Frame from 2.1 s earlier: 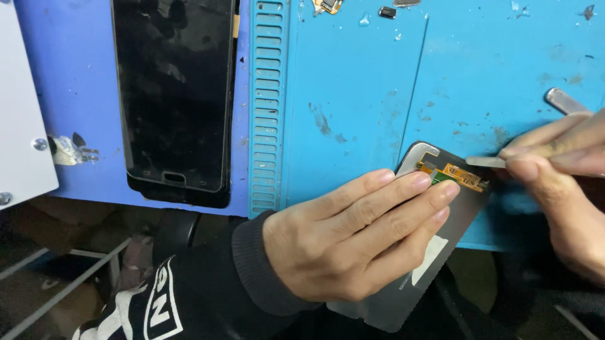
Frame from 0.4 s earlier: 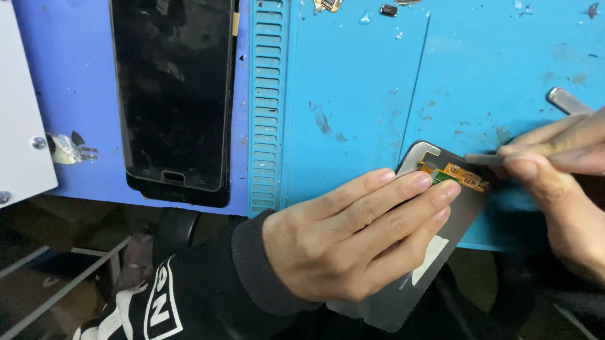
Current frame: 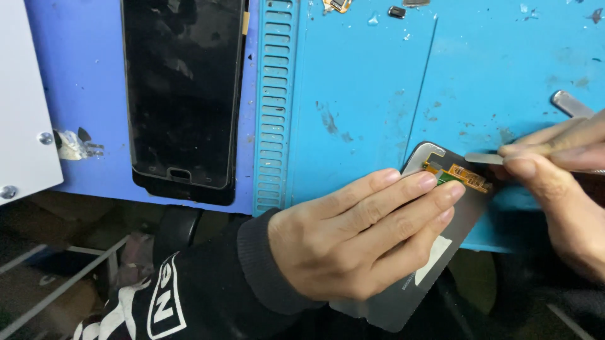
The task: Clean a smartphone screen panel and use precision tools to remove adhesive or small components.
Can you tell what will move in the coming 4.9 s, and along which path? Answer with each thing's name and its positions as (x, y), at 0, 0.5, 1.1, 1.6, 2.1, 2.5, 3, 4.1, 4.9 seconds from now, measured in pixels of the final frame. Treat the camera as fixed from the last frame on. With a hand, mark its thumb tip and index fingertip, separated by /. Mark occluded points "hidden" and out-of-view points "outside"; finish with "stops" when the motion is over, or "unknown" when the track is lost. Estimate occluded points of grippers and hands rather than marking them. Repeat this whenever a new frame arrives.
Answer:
phone screen panel with orange flex cable: (411, 238) (410, 239) (408, 238) (411, 239) (416, 244) (388, 216) (405, 209) (435, 177) (438, 171)
flat-blade knife with round metal handle: (558, 165) (556, 170) (551, 170) (547, 167) (592, 155) (588, 192) outside (604, 244) (578, 265)
left hand: (417, 229)/(436, 210) (417, 232)/(434, 214) (415, 230)/(436, 210) (416, 229)/(438, 211) (410, 270)/(458, 255) (335, 258)/(371, 225) (389, 300)/(435, 247) (498, 225)/(558, 157) (504, 209)/(553, 168)
right hand: (516, 155)/(520, 172) (521, 160)/(537, 176) (518, 162)/(524, 175) (507, 159)/(538, 164) (548, 142)/(570, 141) (534, 176)/(570, 178) (560, 179)/(592, 188) (569, 202)/(560, 199) (549, 224)/(537, 212)

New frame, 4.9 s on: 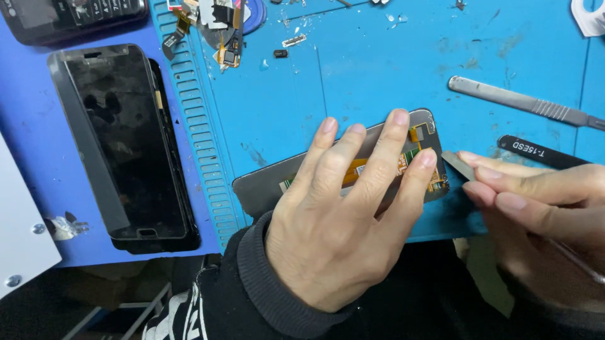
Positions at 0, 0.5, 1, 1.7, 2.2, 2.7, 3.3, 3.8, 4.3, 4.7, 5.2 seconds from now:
flat-blade knife with round metal handle: (527, 223) (519, 214) (518, 212) (528, 213) (527, 208) (527, 207) (525, 218) (522, 220) (522, 213) (531, 207) (527, 205)
left hand: (404, 196)/(428, 151) (408, 197)/(425, 150) (410, 197)/(420, 148) stops
right hand: (495, 190)/(480, 182) (478, 175)/(477, 183) (475, 173)/(487, 185) (481, 173)/(480, 181) (487, 177)/(489, 176) (489, 175)/(482, 181) (487, 181)/(480, 184) (481, 180)/(482, 201) (482, 176)/(474, 184) (493, 183)/(488, 180) (492, 176)/(485, 194)

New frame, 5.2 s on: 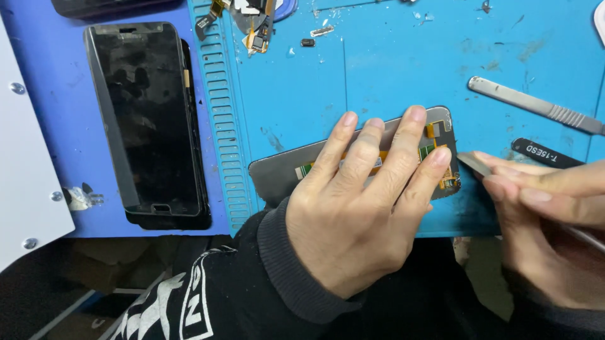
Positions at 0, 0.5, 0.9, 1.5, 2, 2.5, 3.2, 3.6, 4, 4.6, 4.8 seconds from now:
flat-blade knife with round metal handle: (544, 212) (539, 218) (538, 217) (534, 221) (537, 217) stops
right hand: (509, 182)/(501, 200) (492, 175)/(483, 182) (496, 179)/(485, 192) (492, 182)/(493, 205) (494, 175)/(484, 186) (496, 179)/(490, 179) (497, 175)/(488, 184) (496, 170)/(489, 184) (498, 167)/(487, 175) (492, 174)/(482, 176) (491, 174)/(480, 182)

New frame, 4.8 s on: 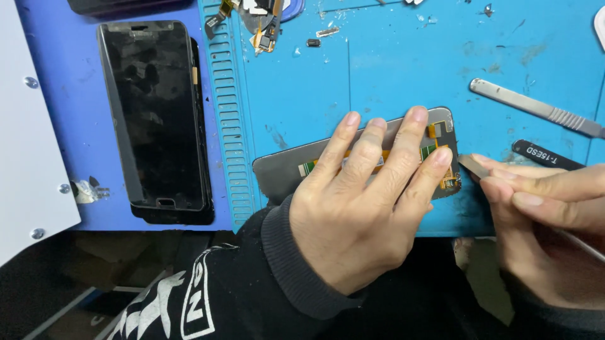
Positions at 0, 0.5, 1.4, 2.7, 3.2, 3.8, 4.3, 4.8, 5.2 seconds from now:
flat-blade knife with round metal handle: (543, 217) (544, 219) (550, 217) (549, 215) (548, 216) (543, 212) (545, 214) (545, 216) (551, 207)
right hand: (498, 177)/(487, 185) (500, 179)/(490, 188) (514, 178)/(504, 188) (503, 174)/(495, 191) (501, 174)/(496, 188) (497, 174)/(491, 178) (505, 177)/(498, 180) (501, 171)/(493, 185) (505, 169)/(493, 181)

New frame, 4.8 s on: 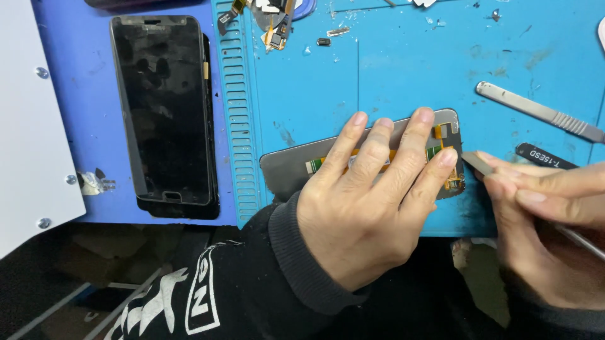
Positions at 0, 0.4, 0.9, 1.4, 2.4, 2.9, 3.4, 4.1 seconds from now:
phone screen panel with orange flex cable: (362, 162) (361, 164) (360, 165) (363, 167) (376, 174) (374, 172) stops
flat-blade knife with round metal handle: (545, 218) (552, 209) (544, 212) (549, 205) (543, 264) (541, 260) (548, 248) (543, 245)
left hand: (436, 185)/(443, 142) (437, 187)/(442, 144) (438, 186)/(443, 143) (429, 189)/(445, 147) (449, 213)/(471, 166) (447, 214)/(464, 164) (444, 215)/(462, 164) (446, 211)/(460, 161)
right hand: (503, 173)/(495, 187) (507, 171)/(495, 183) (498, 167)/(495, 173) (512, 176)/(512, 183) (484, 222)/(516, 211) (480, 220)/(514, 215) (496, 206)/(527, 204) (496, 203)/(524, 200)

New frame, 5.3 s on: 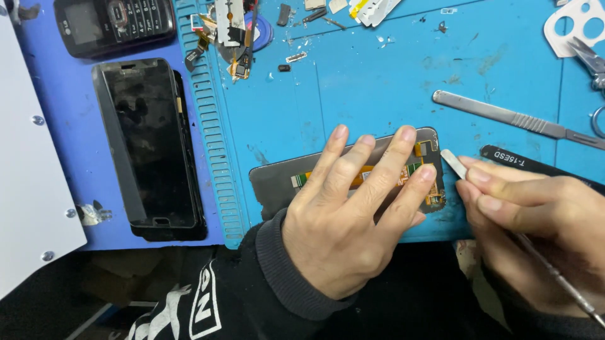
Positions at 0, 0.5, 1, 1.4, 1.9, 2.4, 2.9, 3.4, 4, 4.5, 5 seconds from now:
flat-blade knife with round metal handle: (519, 234) (524, 237) (523, 236) (516, 230) (518, 227) (515, 225) (514, 228) (524, 222) stops
left hand: (422, 212)/(431, 164) (419, 208)/(426, 163) (418, 209)/(425, 162) (420, 213)/(427, 162) (419, 208)/(425, 160) (415, 206)/(426, 162) (419, 210)/(423, 161) (417, 208)/(423, 163) (410, 208)/(421, 165) stops
right hand: (465, 191)/(495, 190) (474, 195)/(497, 198) (468, 196)/(497, 197) (460, 185)/(495, 185) (465, 185)/(492, 186) (463, 177)/(488, 183) (466, 185)/(479, 184) (474, 190)/(500, 200) (476, 185)/(496, 199) (473, 186)/(497, 193) (473, 185)/(496, 201)

